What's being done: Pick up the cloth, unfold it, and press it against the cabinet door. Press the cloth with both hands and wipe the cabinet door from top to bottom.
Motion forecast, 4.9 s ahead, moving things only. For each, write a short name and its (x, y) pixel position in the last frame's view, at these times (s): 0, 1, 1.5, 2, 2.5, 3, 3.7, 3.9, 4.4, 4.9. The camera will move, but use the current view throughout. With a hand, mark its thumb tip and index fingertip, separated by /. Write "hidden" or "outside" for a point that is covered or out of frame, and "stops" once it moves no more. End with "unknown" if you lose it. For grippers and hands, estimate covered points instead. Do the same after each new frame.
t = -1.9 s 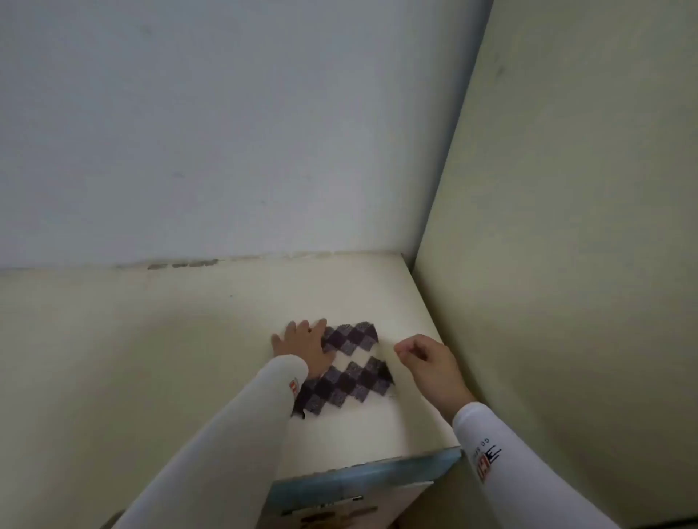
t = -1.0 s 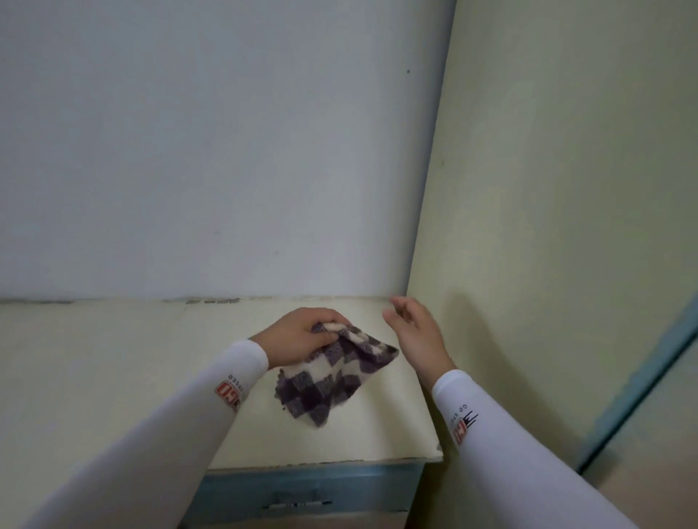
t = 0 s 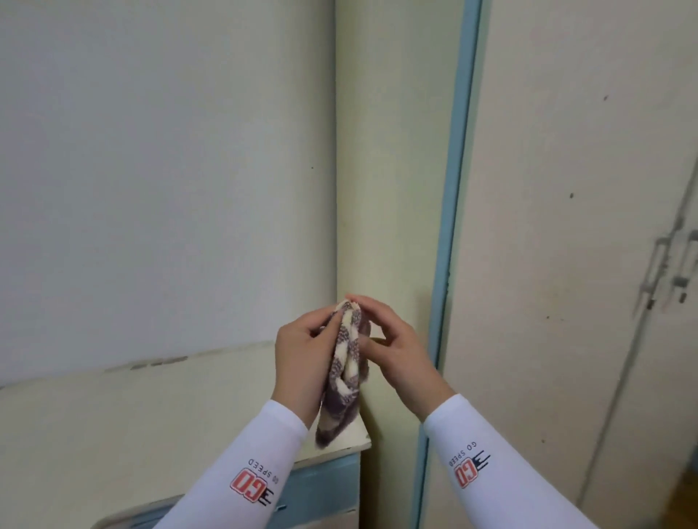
purple and cream diamond-patterned cloth: (345, 369) (556, 333) (572, 301) (561, 297) (547, 313) (543, 291) (551, 252) (557, 221) (576, 126) outside
left hand: (352, 312)/(361, 306) (491, 280)/(496, 288) (495, 252)/(491, 260) (483, 279)/(496, 273) (540, 331)/(490, 286) (532, 294)/(527, 251) (542, 266)/(538, 218) (554, 240)/(547, 178) (583, 148)/(566, 75) outside
right hand: (345, 340)/(344, 300) (584, 291)/(607, 283) (615, 254)/(629, 247) (618, 261)/(603, 256) (567, 293)/(584, 263) (548, 284)/(562, 250) (557, 244)/(581, 207) (567, 212)/(586, 173) (590, 121)/(616, 71) outside

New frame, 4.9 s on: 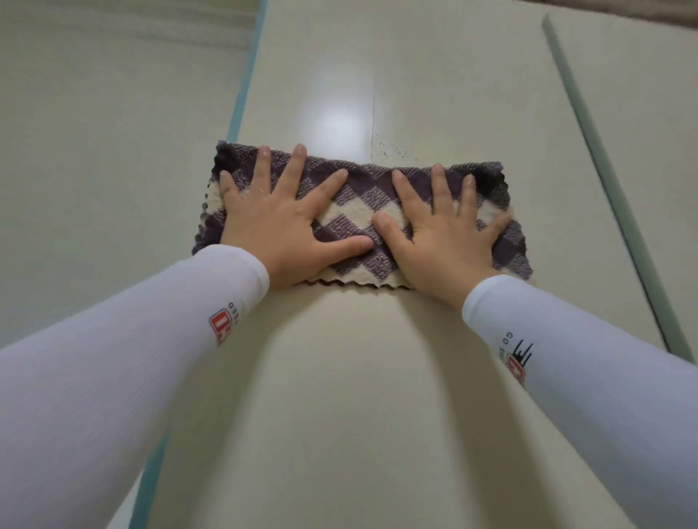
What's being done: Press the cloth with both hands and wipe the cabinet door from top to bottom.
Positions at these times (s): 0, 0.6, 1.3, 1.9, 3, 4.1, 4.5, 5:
purple and cream diamond-patterned cloth: (363, 221) (355, 126) (498, 144) (517, 198) (444, 90) (360, 95) (372, 127) (474, 155)
left hand: (371, 241)/(344, 162) (351, 116)/(333, 78) (504, 140)/(484, 95) (522, 194)/(503, 140) (452, 88)/(403, 45) (347, 90)/(300, 51) (361, 122)/(310, 70) (471, 154)/(426, 98)
right hand: (379, 211)/(398, 166) (363, 116)/(381, 85) (513, 136)/(529, 109) (535, 192)/(552, 160) (463, 85)/(472, 58) (377, 92)/(392, 64) (392, 127)/(407, 91) (499, 156)/(511, 120)

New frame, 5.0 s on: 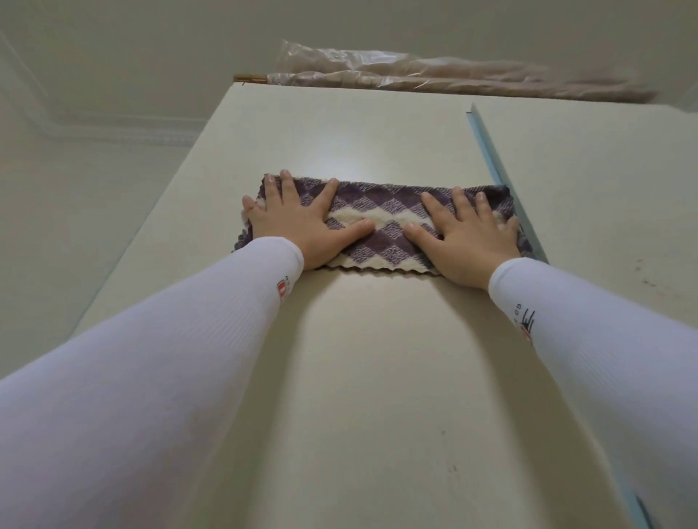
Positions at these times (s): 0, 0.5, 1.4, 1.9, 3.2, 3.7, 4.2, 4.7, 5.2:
purple and cream diamond-patterned cloth: (386, 224) (402, 287) (241, 309) (213, 380) outside outside outside outside outside
left hand: (373, 224)/(336, 175) (383, 284)/(337, 221) (210, 310)/(186, 242) (177, 385)/(158, 292) outside/(319, 416) outside/(156, 459) outside/(66, 519) outside outside
right hand: (405, 224)/(424, 190) (427, 288)/(444, 241) (265, 312)/(304, 259) (245, 384)/(287, 312) outside/(488, 463) outside/(340, 497) outside outside outside

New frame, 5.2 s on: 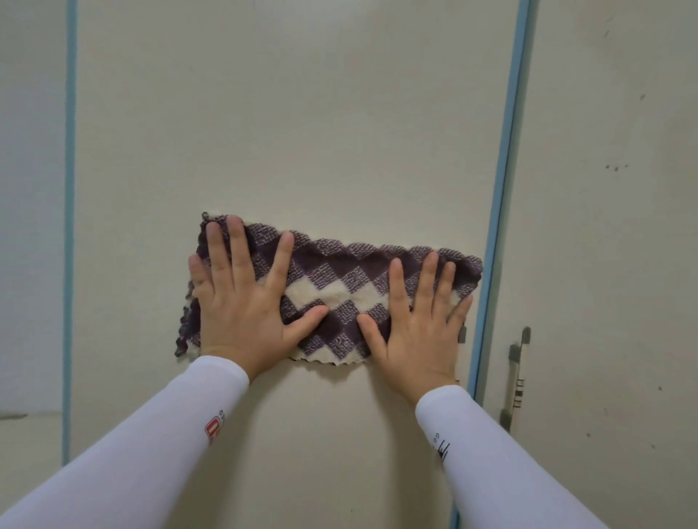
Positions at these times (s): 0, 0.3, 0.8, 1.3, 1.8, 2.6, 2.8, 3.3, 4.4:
purple and cream diamond-patterned cloth: (333, 298) (340, 303) (320, 426) (312, 474) (294, 409) outside outside (213, 476) (357, 522)
left hand: (325, 298)/(283, 227) (335, 300)/(294, 229) (312, 430)/(276, 358) (304, 470)/(259, 401) (290, 369)/(220, 323) outside/(195, 514) outside/(186, 524) (203, 439)/(125, 396) (355, 494)/(303, 444)
right hand: (365, 302)/(400, 253) (372, 310)/(408, 263) (352, 437)/(378, 385) (334, 479)/(372, 423) (309, 386)/(342, 341) outside/(324, 511) outside/(324, 515) (249, 462)/(270, 411) (387, 514)/(410, 470)

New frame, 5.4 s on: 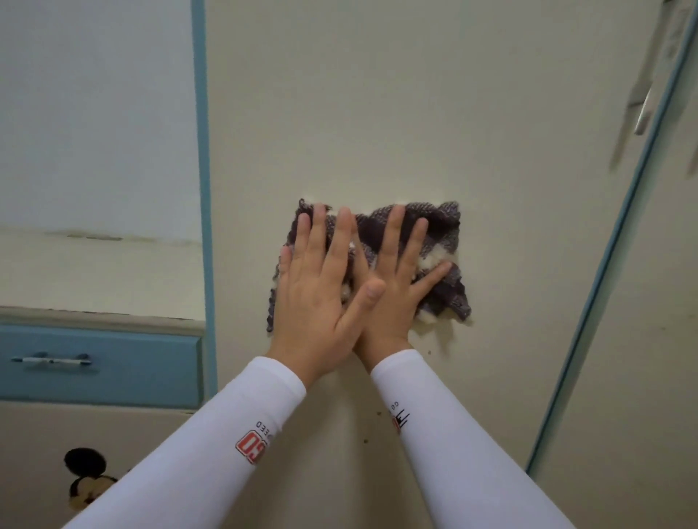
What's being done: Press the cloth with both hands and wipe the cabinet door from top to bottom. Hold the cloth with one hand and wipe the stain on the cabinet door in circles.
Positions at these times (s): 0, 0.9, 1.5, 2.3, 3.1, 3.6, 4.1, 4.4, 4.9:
purple and cream diamond-patterned cloth: (368, 267) (353, 348) (499, 417) (283, 412) (307, 467) (417, 487) (471, 526) outside (303, 512)
left hand: (381, 272)/(338, 206) (256, 404)/(221, 347) (256, 392)/(222, 351) (200, 454)/(194, 375) (261, 445)/(224, 402) (334, 447)/(248, 409) (333, 451)/(251, 409) (326, 449)/(253, 408) (226, 495)/(223, 455)
right hand: (346, 252)/(354, 210) (313, 364)/(314, 310) (467, 405)/(498, 366) (236, 436)/(235, 383) (281, 490)/(264, 449) (385, 496)/(381, 456) (437, 517)/(464, 475) (408, 518)/(454, 485) (265, 528)/(282, 469)

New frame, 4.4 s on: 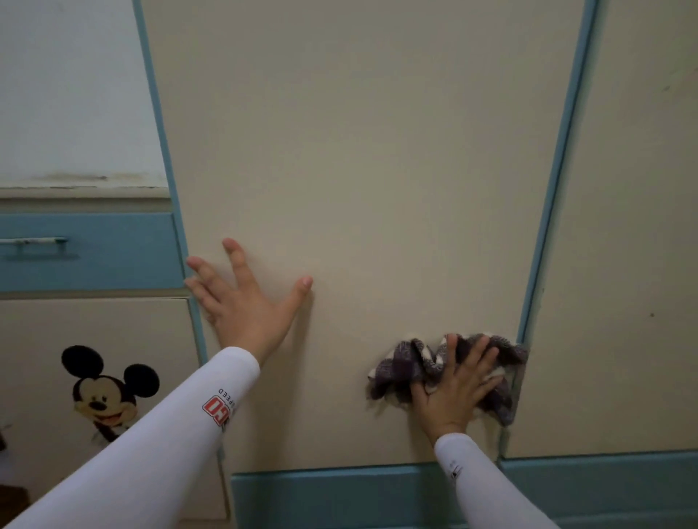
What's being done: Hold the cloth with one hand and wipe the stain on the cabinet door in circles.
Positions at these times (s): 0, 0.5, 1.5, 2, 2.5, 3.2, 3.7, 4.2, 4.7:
purple and cream diamond-patterned cloth: (449, 374) (296, 361) (281, 440) (389, 450) (458, 456) (462, 432) (361, 381) (252, 406) (285, 353)
left hand: (308, 274)/(226, 237) (201, 313)/(201, 292) (251, 379)/(211, 363) (308, 363)/(260, 349) (316, 362)/(274, 345) (271, 332)/(224, 319) (238, 340)/(213, 323) (182, 357)/(176, 329) (222, 330)/(189, 307)
right hand: (410, 368)/(455, 324) (259, 382)/(269, 317) (286, 474)/(250, 433) (387, 456)/(346, 439) (422, 475)/(439, 406) (431, 430)/(475, 384) (317, 423)/(331, 340) (241, 426)/(214, 384) (262, 369)/(244, 323)

